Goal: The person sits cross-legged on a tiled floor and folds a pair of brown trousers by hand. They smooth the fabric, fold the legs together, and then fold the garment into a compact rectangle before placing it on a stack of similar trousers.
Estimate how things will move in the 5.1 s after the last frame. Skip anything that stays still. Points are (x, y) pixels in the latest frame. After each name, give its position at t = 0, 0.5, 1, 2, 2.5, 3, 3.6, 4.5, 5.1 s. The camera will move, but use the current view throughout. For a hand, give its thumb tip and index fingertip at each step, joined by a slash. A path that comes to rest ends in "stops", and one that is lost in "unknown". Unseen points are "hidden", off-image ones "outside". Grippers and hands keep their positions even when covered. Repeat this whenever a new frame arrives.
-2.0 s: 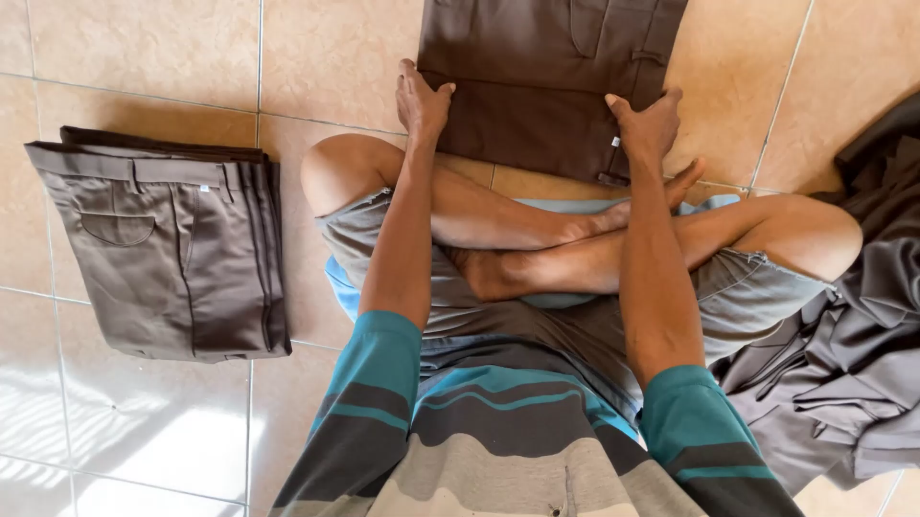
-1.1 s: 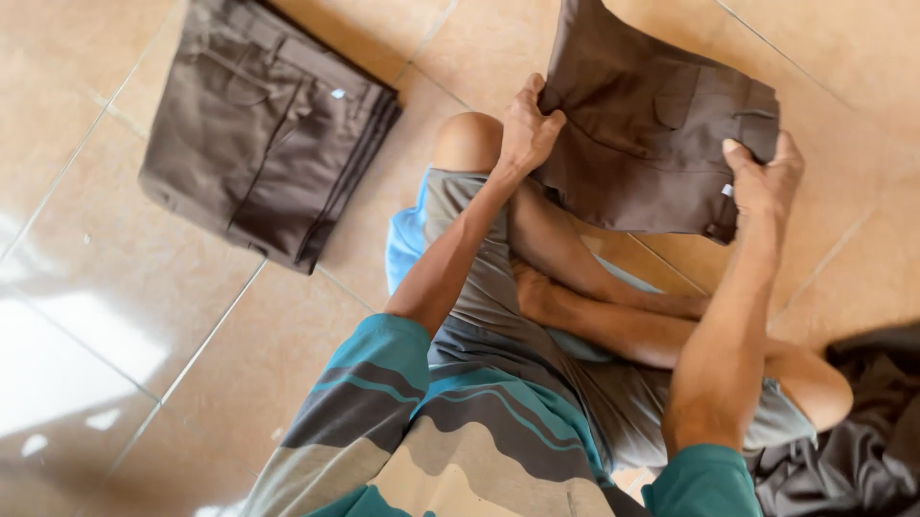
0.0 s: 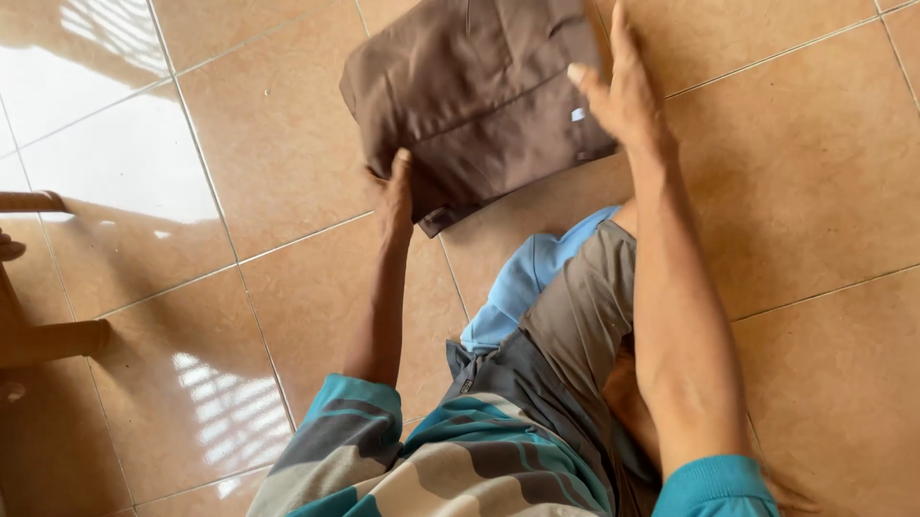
loose brown trousers: hidden hidden hidden outside outside outside outside (904, 352) (820, 305)
left hand: (397, 153)/(379, 153) (494, 187)/(426, 163) (742, 320)/(710, 239) outside outside outside outside (728, 339)/(766, 284) (757, 308)/(776, 269)
right hand: (578, 65)/(614, 10) (680, 142)/(689, 155) (912, 416)/outside outside outside outside outside (900, 411)/outside (791, 345)/(776, 345)

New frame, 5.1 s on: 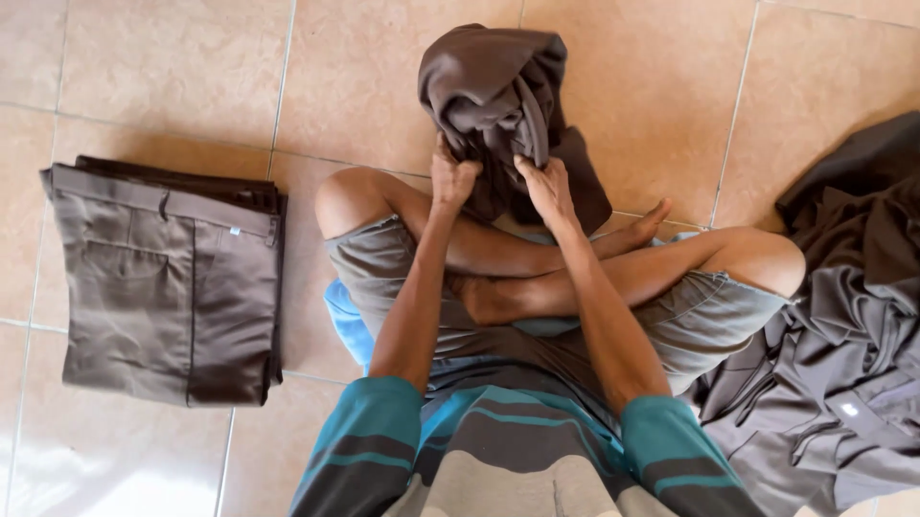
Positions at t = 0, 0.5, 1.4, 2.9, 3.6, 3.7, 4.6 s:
loose brown trousers: (500, 115) (504, 131) (511, 161) (520, 129) (522, 161) (518, 150) (511, 168)
right hand: (519, 157)/(522, 162) (559, 208)/(499, 206) (592, 85)/(595, 92) (599, 157)/(592, 154) (643, 188)/(626, 155) (593, 166)/(601, 160) (640, 159)/(626, 151)

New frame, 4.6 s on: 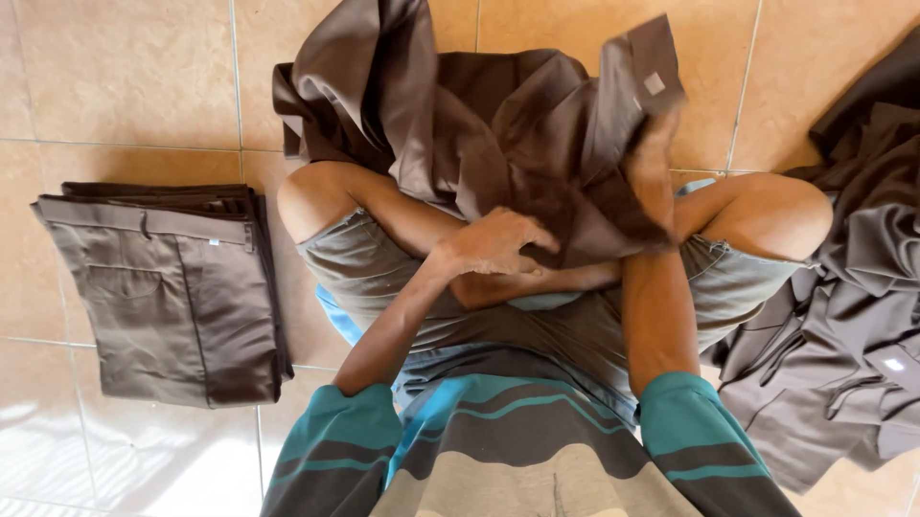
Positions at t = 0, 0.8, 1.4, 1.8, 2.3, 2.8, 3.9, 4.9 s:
loose brown trousers: (489, 136) (479, 135) (470, 130) (468, 132) (474, 129) (442, 128) (416, 134) (425, 122)
left hand: (548, 254)/(549, 240) (531, 147)/(510, 119) (467, 112)/(453, 124) (484, 130)/(461, 92) (505, 152)/(491, 100) (583, 203)/(595, 154) (337, 86)/(353, 104) (413, 46)/(405, 21)
right hand: (632, 105)/(616, 98) (639, 101)/(643, 84) (636, 122)/(651, 116) (598, 188)/(586, 173) (623, 193)/(653, 163) (596, 193)/(587, 170) (579, 165)/(604, 123) (580, 156)/(583, 150)

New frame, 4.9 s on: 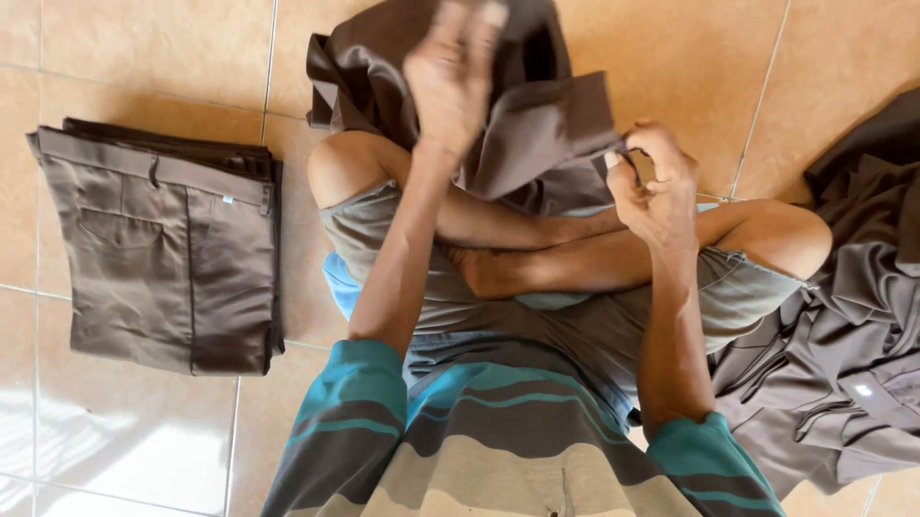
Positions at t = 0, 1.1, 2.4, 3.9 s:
loose brown trousers: (482, 101) (436, 102) (591, 56) (541, 94)
left hand: (486, 26)/(482, 1) (579, 78)/(571, 48) (326, 46)/(324, 53) (277, 74)/(278, 76)
right hand: (619, 154)/(625, 149) (499, 207)/(484, 190) (663, 121)/(700, 118) (623, 134)/(629, 96)

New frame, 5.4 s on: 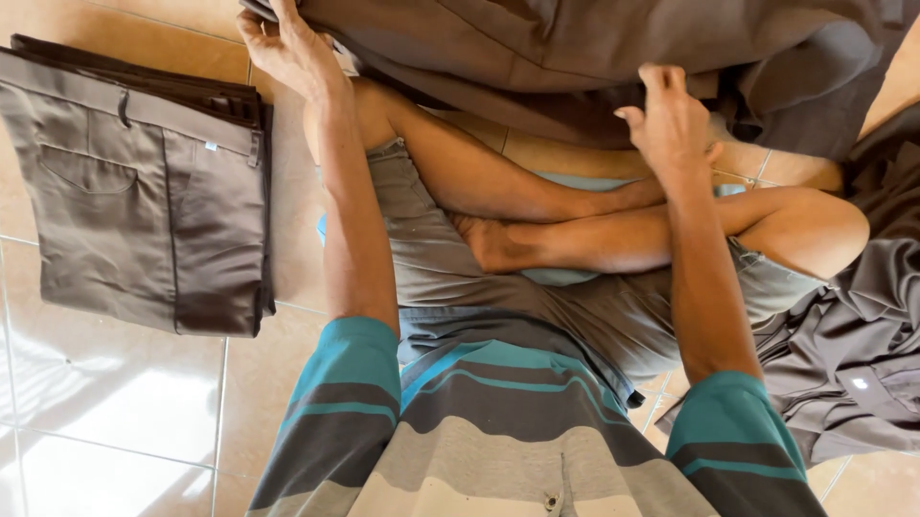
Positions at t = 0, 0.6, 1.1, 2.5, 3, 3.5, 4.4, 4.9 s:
loose brown trousers: (589, 57) (572, 34) (575, 30) (606, 35) (582, 51) (530, 62) (557, 51) outside
left hand: outside/(275, 20) outside outside/(281, 24) outside/(257, 28) (250, 3)/(251, 18) (233, 15)/(237, 26) outside outside
right hand: (616, 111)/(644, 87) (515, 97)/(533, 45) (478, 27)/outside outside (665, 51)/(670, 16) (608, 132)/(561, 132) (663, 88)/(669, 95) (636, 12)/(647, 6)

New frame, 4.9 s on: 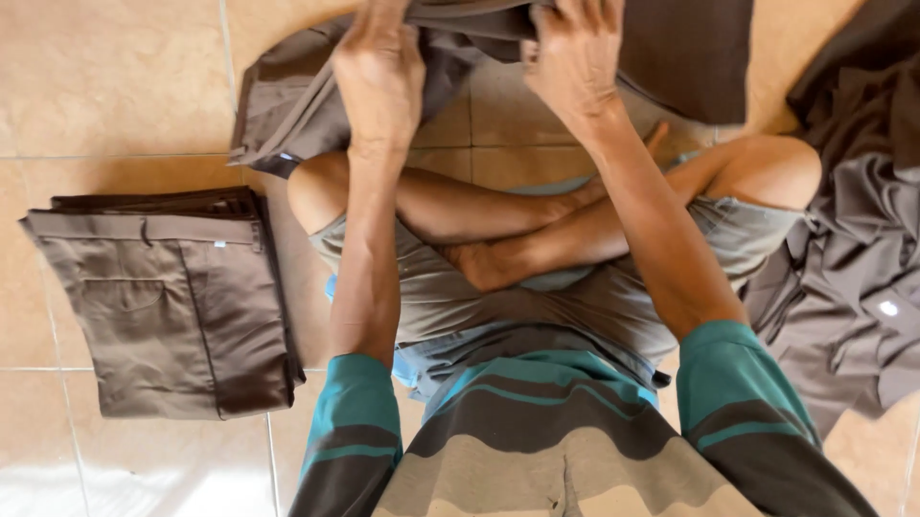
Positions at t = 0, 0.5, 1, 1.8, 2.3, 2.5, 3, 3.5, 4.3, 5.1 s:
loose brown trousers: (489, 36) (388, 40) (414, 56) (416, 64) (441, 62) (443, 60) (445, 77) (439, 85) (431, 85) (420, 86)
right hand: (542, 35)/(548, 27) (650, 50)/(639, 30) (605, 128)/(589, 114) (593, 102)/(609, 103) (626, 80)/(638, 81) (642, 76)/(651, 86) (640, 81)/(661, 93) (643, 77)/(656, 88) (634, 72)/(650, 67) (603, 70)/(623, 68)

